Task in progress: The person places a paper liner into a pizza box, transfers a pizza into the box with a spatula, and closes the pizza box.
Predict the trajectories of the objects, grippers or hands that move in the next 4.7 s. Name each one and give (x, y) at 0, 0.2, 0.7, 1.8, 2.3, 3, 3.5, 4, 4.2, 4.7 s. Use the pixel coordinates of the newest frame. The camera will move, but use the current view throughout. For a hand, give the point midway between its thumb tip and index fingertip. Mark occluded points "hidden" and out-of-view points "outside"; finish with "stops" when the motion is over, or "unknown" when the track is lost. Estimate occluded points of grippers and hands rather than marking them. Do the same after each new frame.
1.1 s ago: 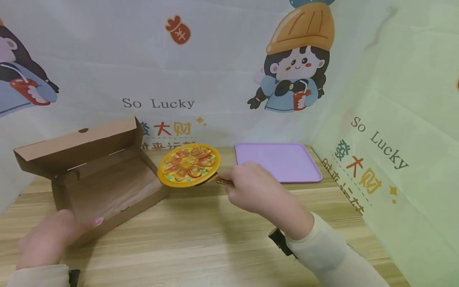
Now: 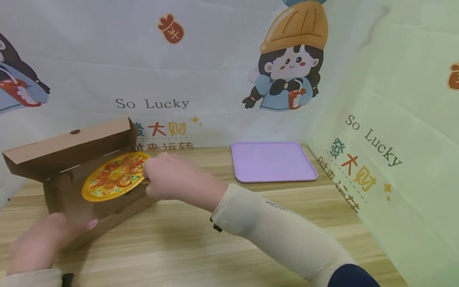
toy pizza: (117, 176) (105, 179) (98, 186) (104, 191) stops
metal spatula with wooden handle: (143, 182) hidden hidden (135, 195) (133, 190) (140, 204) (153, 193) (173, 192) (175, 189) (174, 186)
right hand: (158, 181) (145, 180) (123, 177) (134, 175) (150, 178) (168, 214) (174, 204) (189, 202) (191, 201) (192, 198)

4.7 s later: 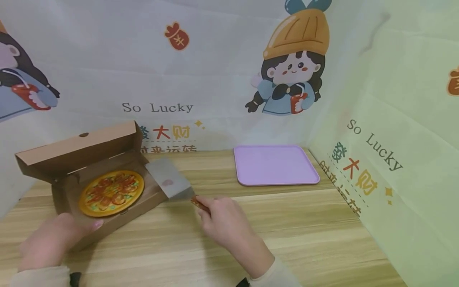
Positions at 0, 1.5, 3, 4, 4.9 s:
metal spatula with wooden handle: (179, 187) (202, 177) (216, 173) (224, 171) (240, 169)
right hand: (195, 200) (214, 191) (225, 186) (233, 184) (246, 182)

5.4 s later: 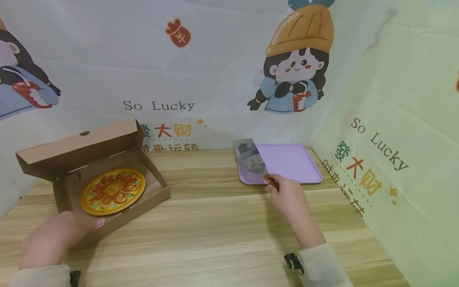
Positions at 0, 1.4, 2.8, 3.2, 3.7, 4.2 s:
metal spatula with wooden handle: (257, 165) (291, 161) (298, 167) (297, 169) stops
right hand: (262, 178) (292, 173) (300, 175) (300, 178) (301, 181) (288, 172)

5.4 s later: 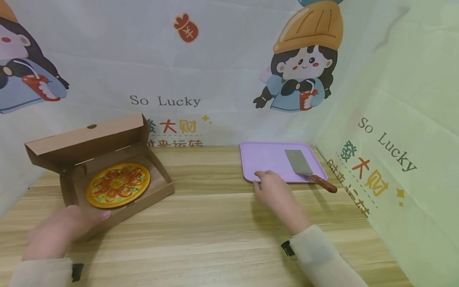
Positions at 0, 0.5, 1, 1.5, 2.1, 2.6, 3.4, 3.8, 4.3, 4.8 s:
toy pizza: (118, 185) (118, 185) (118, 185) (118, 185) (118, 185) (118, 185) (119, 185) (125, 184) (136, 184) (147, 184)
cardboard pizza box: (107, 175) (107, 175) (107, 175) (107, 175) (107, 175) (107, 175) (108, 175) (116, 175) (128, 174) (140, 174)
left hand: (101, 209) (95, 211) (95, 213) (97, 214) (98, 212) (98, 212) (98, 211) (101, 211) (109, 211) (118, 208)
right hand: (248, 175) (226, 176) (198, 179) (172, 185) (158, 193) (162, 190) (159, 194) (164, 195) (170, 203) (180, 207)

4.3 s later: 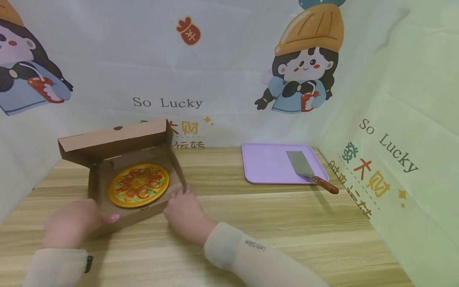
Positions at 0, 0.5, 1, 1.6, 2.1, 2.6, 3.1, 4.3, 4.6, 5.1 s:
toy pizza: (138, 185) (149, 185) (159, 184) (171, 183) (181, 182) (194, 182) (203, 182) (214, 183) stops
cardboard pizza box: (131, 175) (142, 175) (153, 174) (166, 173) (177, 172) (189, 170) (198, 170) (202, 171) stops
left hand: (112, 212) (121, 209) (131, 207) (141, 204) (152, 203) (163, 200) (170, 199) (161, 147) (152, 132) (156, 133)
right hand: (173, 203) (182, 208) (190, 210) (200, 211) (210, 208) (220, 207) (227, 207) (241, 144) (237, 135) (236, 135)

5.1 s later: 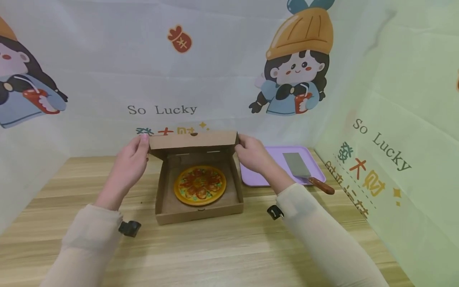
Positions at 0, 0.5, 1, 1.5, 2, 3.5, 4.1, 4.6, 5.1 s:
left hand: (150, 140) (156, 156) (165, 184) (167, 192) (168, 197) (173, 196) (173, 198) stops
right hand: (231, 139) (229, 156) (227, 176) (228, 184) (228, 188) (224, 192) (224, 195) stops

